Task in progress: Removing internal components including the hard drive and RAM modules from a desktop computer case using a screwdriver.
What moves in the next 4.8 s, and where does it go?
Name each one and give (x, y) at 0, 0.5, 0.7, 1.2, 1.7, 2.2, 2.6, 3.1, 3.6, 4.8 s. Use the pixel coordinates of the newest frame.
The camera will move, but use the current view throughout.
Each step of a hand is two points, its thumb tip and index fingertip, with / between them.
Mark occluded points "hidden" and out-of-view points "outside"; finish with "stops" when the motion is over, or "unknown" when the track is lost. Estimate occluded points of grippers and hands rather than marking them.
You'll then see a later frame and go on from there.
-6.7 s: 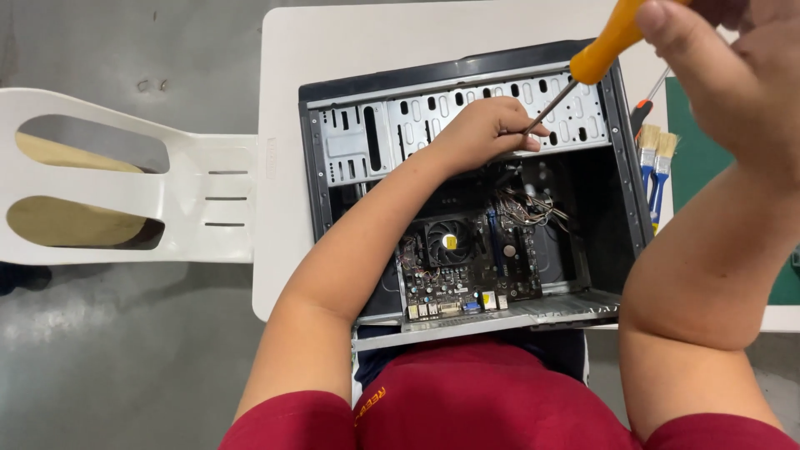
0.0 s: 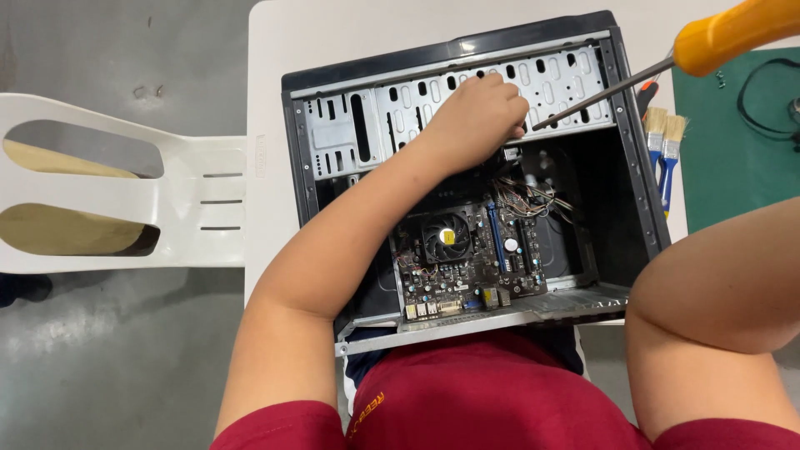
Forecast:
hard drive: hidden hidden hidden hidden hidden hidden hidden (517, 153) (514, 150) (520, 171)
left hand: (521, 129)/(510, 124) (513, 113)/(510, 116) (513, 105)/(504, 111) (511, 114)/(506, 113) (515, 120)/(511, 119) (668, 173)/(663, 161) (624, 174)/(614, 154) (527, 120)/(515, 100) (522, 117)/(514, 98) (515, 110)/(510, 97)

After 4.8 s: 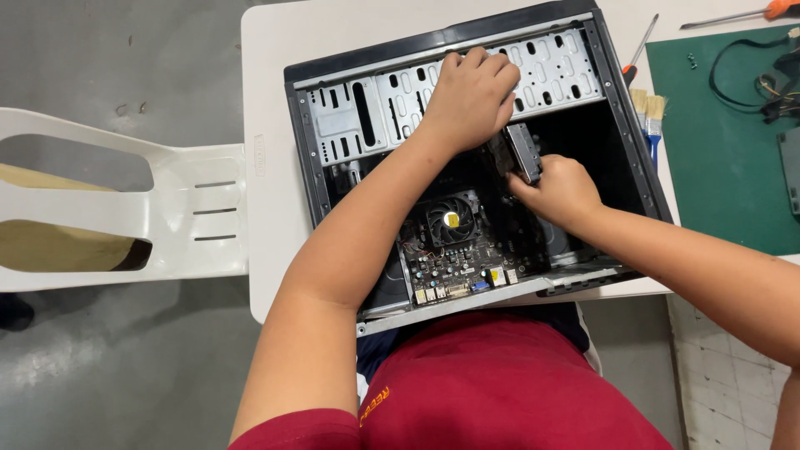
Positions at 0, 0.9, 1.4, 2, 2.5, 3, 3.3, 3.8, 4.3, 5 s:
hard drive: (519, 154) (530, 174) (725, 140) (742, 154) (728, 166) (739, 165) stops
left hand: (512, 92)/(507, 80) (509, 92)/(504, 81) (503, 98)/(504, 84) (504, 97)/(507, 83) (505, 97)/(509, 83) (507, 97)/(510, 83) (508, 96)/(512, 82) (511, 93)/(515, 80) (566, 83)/(575, 84) (617, 39)/(627, 61)
right hand: (510, 177)/(540, 191) (545, 207)/(579, 208) (726, 205)/(732, 184) (727, 199)/(763, 200) (726, 219)/(738, 209) (743, 198)/(747, 196) (778, 146)/(755, 156) (781, 109)/(755, 109) (739, 85)/(723, 67) (720, 55)/(710, 44)

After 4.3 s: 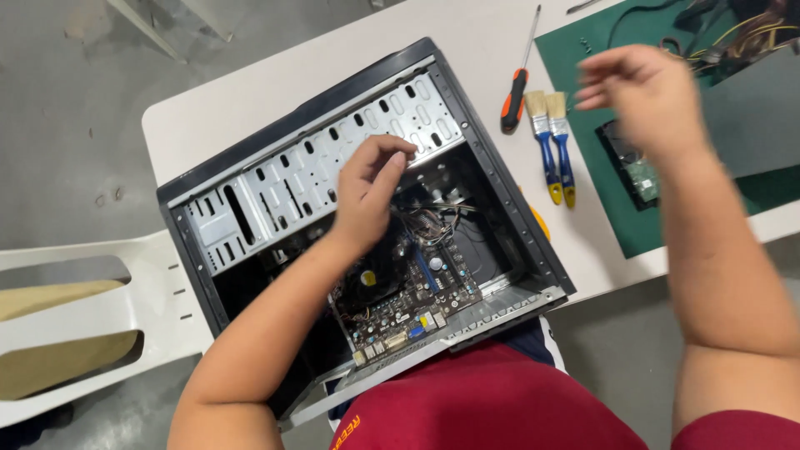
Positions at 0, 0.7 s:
left hand: (402, 154)/(416, 148) (449, 90)/(466, 108)
right hand: (609, 86)/(586, 72) (536, 98)/(522, 90)

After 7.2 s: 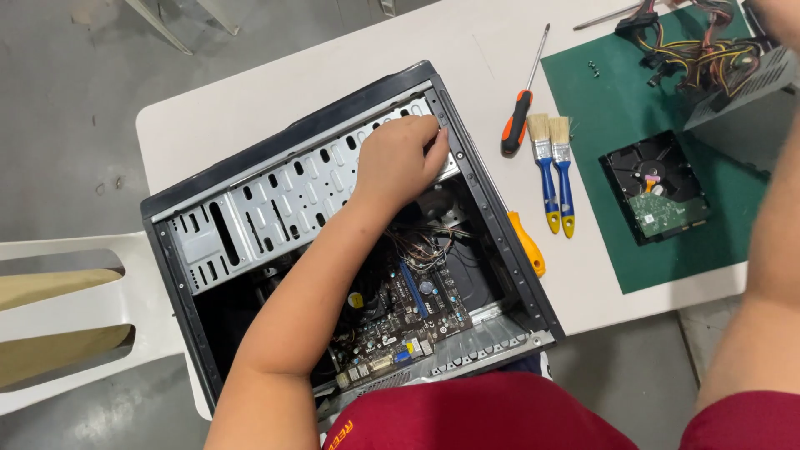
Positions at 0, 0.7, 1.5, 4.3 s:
grey power supply with cables: hidden (769, 66) outside hidden
left hand: (443, 130)/(426, 153) (441, 133)/(421, 155) (612, 116)/(613, 119) (592, 96)/(581, 109)

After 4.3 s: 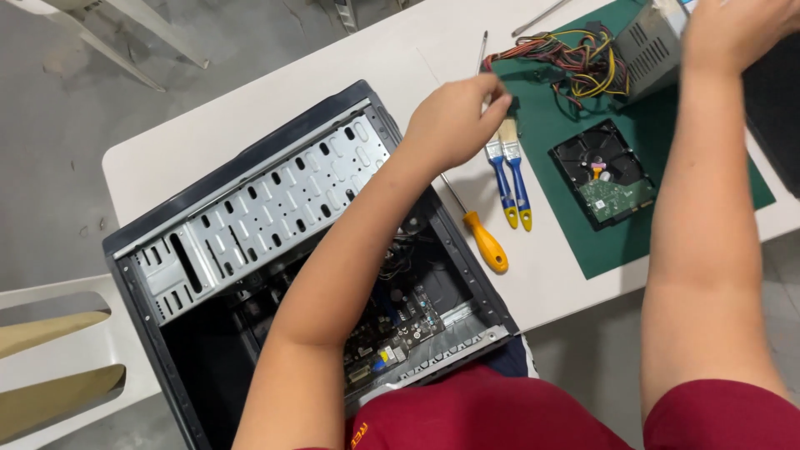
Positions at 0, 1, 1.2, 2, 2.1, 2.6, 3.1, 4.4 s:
hard drive: (601, 175) (601, 175) (601, 175) (601, 175) (601, 175) (601, 175) (590, 174) (632, 178)
left hand: (506, 94)/(503, 106) (478, 130)/(465, 142) (479, 129)/(465, 142) (480, 131)/(464, 141) (480, 132)/(463, 141) (571, 159)/(552, 133) (561, 172)/(547, 143) (540, 204)/(522, 185)

